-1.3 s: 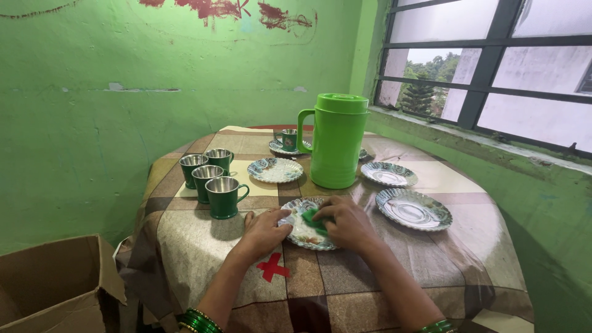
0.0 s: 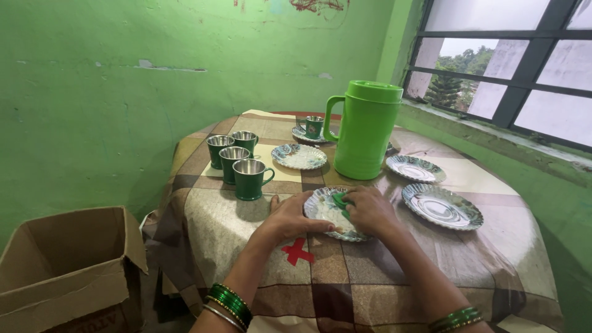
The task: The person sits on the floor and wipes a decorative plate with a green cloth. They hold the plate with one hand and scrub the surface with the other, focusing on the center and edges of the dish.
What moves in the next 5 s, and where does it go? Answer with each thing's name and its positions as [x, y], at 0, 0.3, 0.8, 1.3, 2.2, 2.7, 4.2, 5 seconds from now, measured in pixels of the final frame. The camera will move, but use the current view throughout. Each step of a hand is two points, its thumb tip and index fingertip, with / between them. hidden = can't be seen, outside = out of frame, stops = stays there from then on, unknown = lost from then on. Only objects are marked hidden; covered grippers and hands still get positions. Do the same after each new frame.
green cloth: [341, 203] [321, 204] [340, 204] [348, 217] [336, 212] [332, 205] [347, 199] [344, 207]
right hand: [346, 208]/[342, 204] [330, 214]/[315, 202] [347, 213]/[342, 209] [435, 151]/[475, 112] [341, 225]/[343, 219] [328, 206]/[320, 199] [358, 208]/[349, 202] [357, 217]/[342, 211]

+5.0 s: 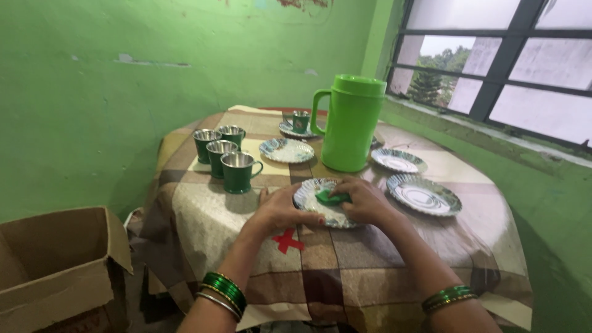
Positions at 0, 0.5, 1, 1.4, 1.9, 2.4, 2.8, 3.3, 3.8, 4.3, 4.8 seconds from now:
green cloth: [331, 197] [332, 202] [331, 204] [324, 203] [326, 189] [312, 201] [338, 206] [310, 200] [331, 191] [318, 203] [329, 191]
left hand: [323, 225]/[307, 192] [323, 229]/[303, 188] [323, 231]/[303, 190] [321, 228]/[308, 194] [319, 232]/[297, 175] [323, 230]/[294, 174] [322, 228]/[306, 189] [320, 228]/[307, 197] [321, 229]/[302, 190] stops
right hand: [344, 206]/[329, 201] [347, 211]/[332, 204] [346, 212]/[330, 205] [335, 218]/[321, 205] [343, 201]/[327, 187] [324, 212]/[306, 204] [350, 216]/[334, 209] [321, 211]/[308, 202] [346, 207]/[334, 192] [334, 220]/[316, 205] [338, 207]/[331, 193]

